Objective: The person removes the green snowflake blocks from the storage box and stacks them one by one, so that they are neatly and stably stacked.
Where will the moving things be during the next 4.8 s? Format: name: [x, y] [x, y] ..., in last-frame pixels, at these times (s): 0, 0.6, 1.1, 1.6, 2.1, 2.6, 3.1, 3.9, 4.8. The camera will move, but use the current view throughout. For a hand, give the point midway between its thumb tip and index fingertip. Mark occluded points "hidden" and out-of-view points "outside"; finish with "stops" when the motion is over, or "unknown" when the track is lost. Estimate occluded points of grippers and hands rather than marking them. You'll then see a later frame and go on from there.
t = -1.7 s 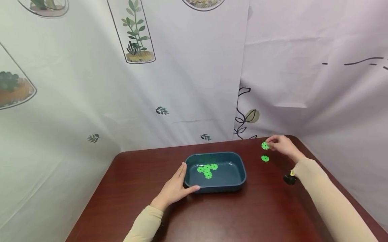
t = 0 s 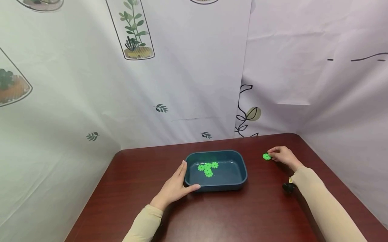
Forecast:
right hand: [269, 155] [270, 156] [270, 156] [263, 147] [235, 141] [217, 150] [208, 166] [202, 176] [205, 175]

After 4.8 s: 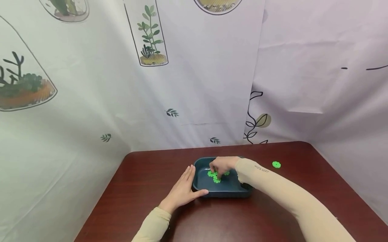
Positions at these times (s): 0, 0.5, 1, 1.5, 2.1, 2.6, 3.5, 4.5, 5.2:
green snowflake block: [216, 176] [217, 176] [217, 172] [229, 155] [255, 143] [271, 146] [277, 161] stops
right hand: [213, 180] [215, 178] [215, 171] [227, 154] [256, 140] [271, 144] [279, 160] [280, 162] [281, 164]

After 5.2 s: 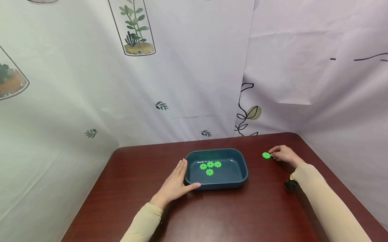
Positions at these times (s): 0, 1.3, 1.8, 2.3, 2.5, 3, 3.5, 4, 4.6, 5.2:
right hand: [271, 156] [263, 158] [264, 158] [261, 146] [255, 141] [234, 141] [218, 153] [211, 156] [210, 168] [209, 170]

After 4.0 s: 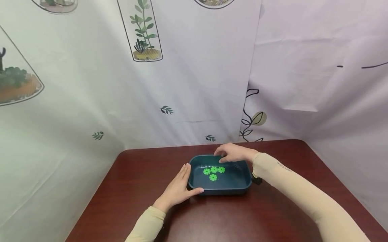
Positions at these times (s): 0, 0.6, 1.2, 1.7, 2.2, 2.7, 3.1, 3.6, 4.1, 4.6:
green snowflake block: [214, 169] [214, 169] [214, 171] [215, 172] [215, 174] [219, 174] [221, 174] [222, 166] [229, 156] [244, 148]
right hand: [215, 161] [214, 173] [213, 175] [212, 176] [214, 178] [217, 177] [218, 176] [219, 169] [226, 158] [242, 148]

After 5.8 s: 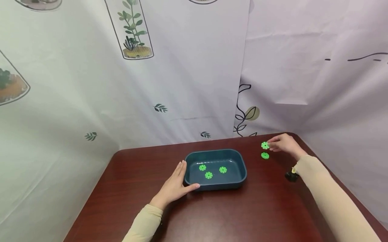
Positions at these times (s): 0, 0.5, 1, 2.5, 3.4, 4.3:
green snowflake block: [265, 145] [266, 153] stops
right hand: [267, 145] [268, 152] [269, 154] [248, 142] [218, 149] [218, 172]

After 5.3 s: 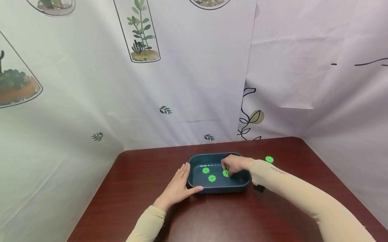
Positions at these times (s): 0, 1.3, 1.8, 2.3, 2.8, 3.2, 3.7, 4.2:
green snowflake block: [226, 173] [227, 164] [235, 154] [236, 173] [236, 173] [236, 173] [235, 173] [237, 176]
right hand: [225, 176] [225, 165] [235, 154] [247, 146] [231, 162] [231, 173] [233, 177] [233, 179]

